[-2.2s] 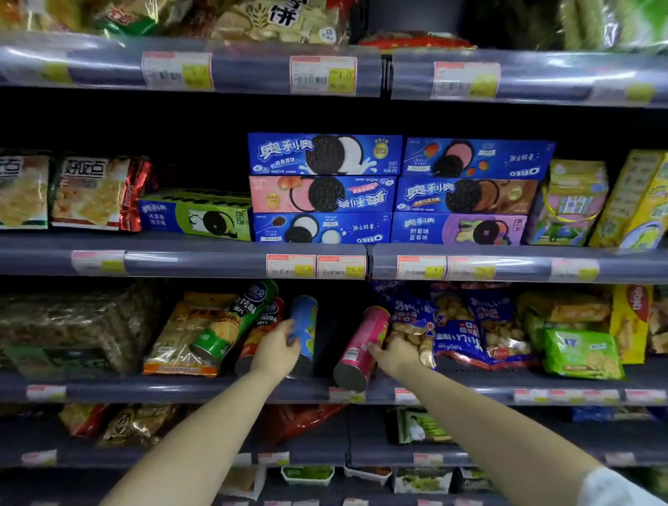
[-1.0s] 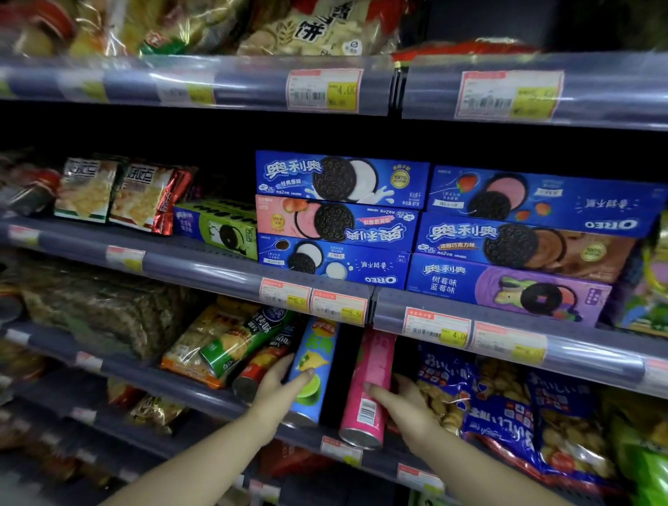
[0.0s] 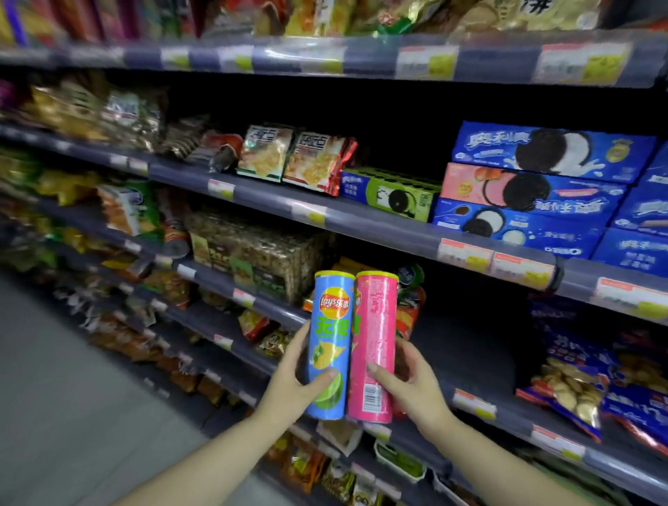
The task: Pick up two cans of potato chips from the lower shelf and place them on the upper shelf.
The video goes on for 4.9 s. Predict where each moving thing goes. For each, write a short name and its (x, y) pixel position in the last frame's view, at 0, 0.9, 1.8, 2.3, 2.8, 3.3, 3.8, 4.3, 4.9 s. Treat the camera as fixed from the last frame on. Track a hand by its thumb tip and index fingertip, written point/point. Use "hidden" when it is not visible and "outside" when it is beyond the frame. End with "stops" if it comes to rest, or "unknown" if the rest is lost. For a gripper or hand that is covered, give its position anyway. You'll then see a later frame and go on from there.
blue Lay's chip can: (330, 345) (115, 257) (14, 172) (9, 102) outside outside outside (88, 5) (20, 7)
pink Lay's chip can: (373, 346) (160, 249) (57, 175) (46, 105) (5, 1) outside outside (107, 6) (30, 9)
left hand: (335, 371)/(314, 324) (129, 275)/(95, 247) (23, 188)/outside (20, 122)/(8, 95) (14, 28)/outside outside (73, 19)/outside (103, 27)/(93, 4) (39, 38)/(38, 20)
right hand: (369, 368)/(380, 340) (152, 271)/(164, 247) (48, 185)/(63, 177) (46, 122)/(69, 108) (8, 12)/(29, 14) outside (77, 15)/(99, 6) (104, 25)/(134, 14) (40, 47)/(49, 28)

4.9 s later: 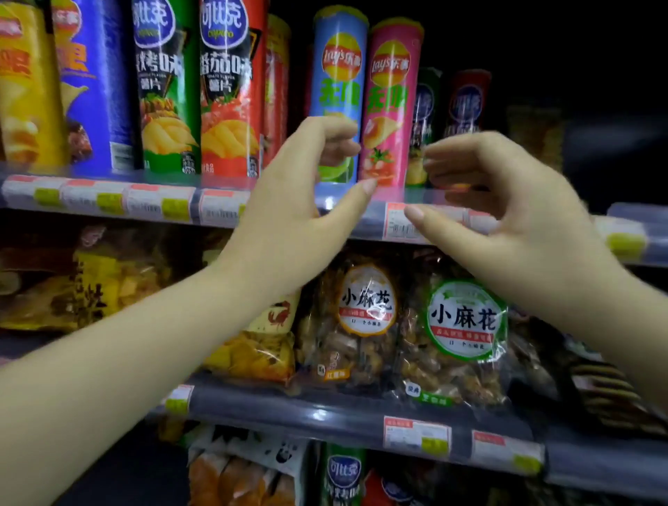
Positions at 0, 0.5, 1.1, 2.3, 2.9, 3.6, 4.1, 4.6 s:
green Copico chip can: (343, 476) (343, 476) (343, 476) (347, 483) (342, 474) outside outside (556, 482)
red Copico chip can: (392, 490) (392, 490) (392, 490) outside outside outside outside (548, 468)
left hand: (373, 180)/(362, 131) outside/(431, 501) outside outside/(341, 487) outside/(324, 467) outside/(351, 497) outside outside/(563, 452)
right hand: (406, 208)/(421, 156) outside/(493, 464) outside outside/(445, 483) outside outside outside outside/(618, 487)

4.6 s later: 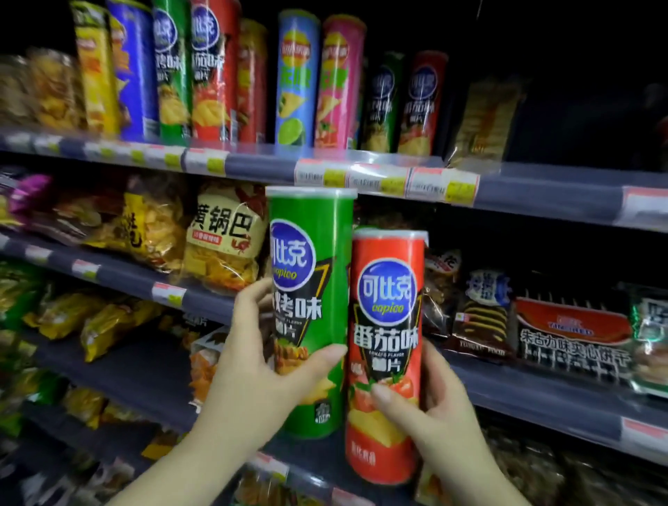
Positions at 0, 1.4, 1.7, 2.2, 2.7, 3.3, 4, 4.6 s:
green Copico chip can: (309, 311) (372, 69) (377, 84) (389, 92) (386, 95) (384, 89) (470, 115) hidden
red Copico chip can: (384, 356) (427, 69) (426, 85) (432, 99) (429, 97) (427, 94) (517, 116) hidden
left hand: (343, 363)/(293, 281) (393, 84)/(357, 66) (401, 101)/(363, 90) (409, 119)/(371, 70) (394, 122)/(371, 77) (393, 117)/(377, 85) (628, 410)/(634, 348) outside
right hand: (364, 408)/(375, 338) (412, 98)/(445, 84) (410, 105)/(442, 98) (415, 121)/(449, 111) (411, 131)/(454, 106) (409, 122)/(442, 99) outside outside

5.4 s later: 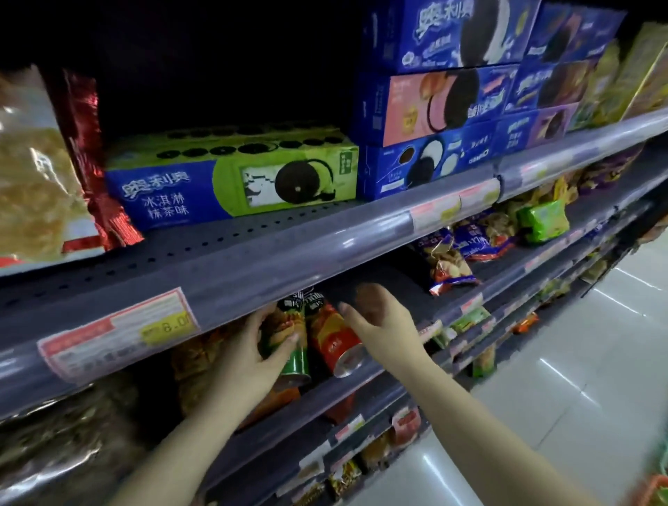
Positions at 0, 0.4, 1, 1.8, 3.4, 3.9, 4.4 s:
green Copico chip can: (287, 339) (289, 340) (291, 359) outside hidden hidden hidden
red Copico chip can: (332, 334) (333, 331) (353, 336) outside hidden hidden hidden
left hand: (300, 334)/(281, 300) (306, 325)/(266, 308) (310, 361)/(245, 358) outside unknown
right hand: (340, 304)/(352, 289) (309, 324)/(328, 303) (343, 354)/(342, 324) outside unknown

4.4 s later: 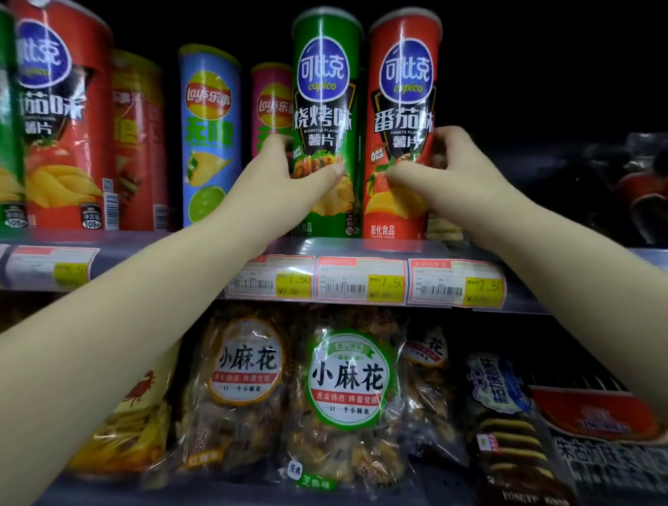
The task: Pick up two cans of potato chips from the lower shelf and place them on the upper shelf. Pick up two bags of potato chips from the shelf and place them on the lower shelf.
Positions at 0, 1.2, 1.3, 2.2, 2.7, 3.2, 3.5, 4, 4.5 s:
left hand: (343, 162)/(307, 145) outside outside unknown
right hand: (380, 168)/(413, 134) outside outside outside outside outside outside outside outside

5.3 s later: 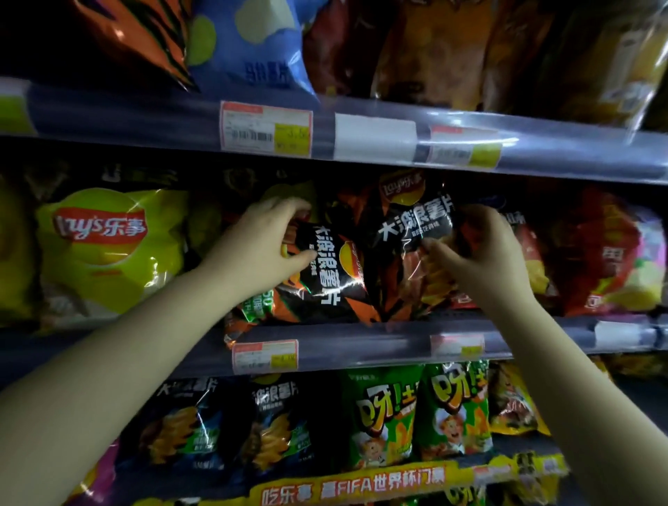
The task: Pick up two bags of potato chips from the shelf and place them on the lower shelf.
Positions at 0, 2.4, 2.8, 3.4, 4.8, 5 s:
black and orange Lay's chip bag: (303, 282) hidden outside outside outside outside
black and orange Lay's chip bag: (420, 242) hidden outside outside outside outside

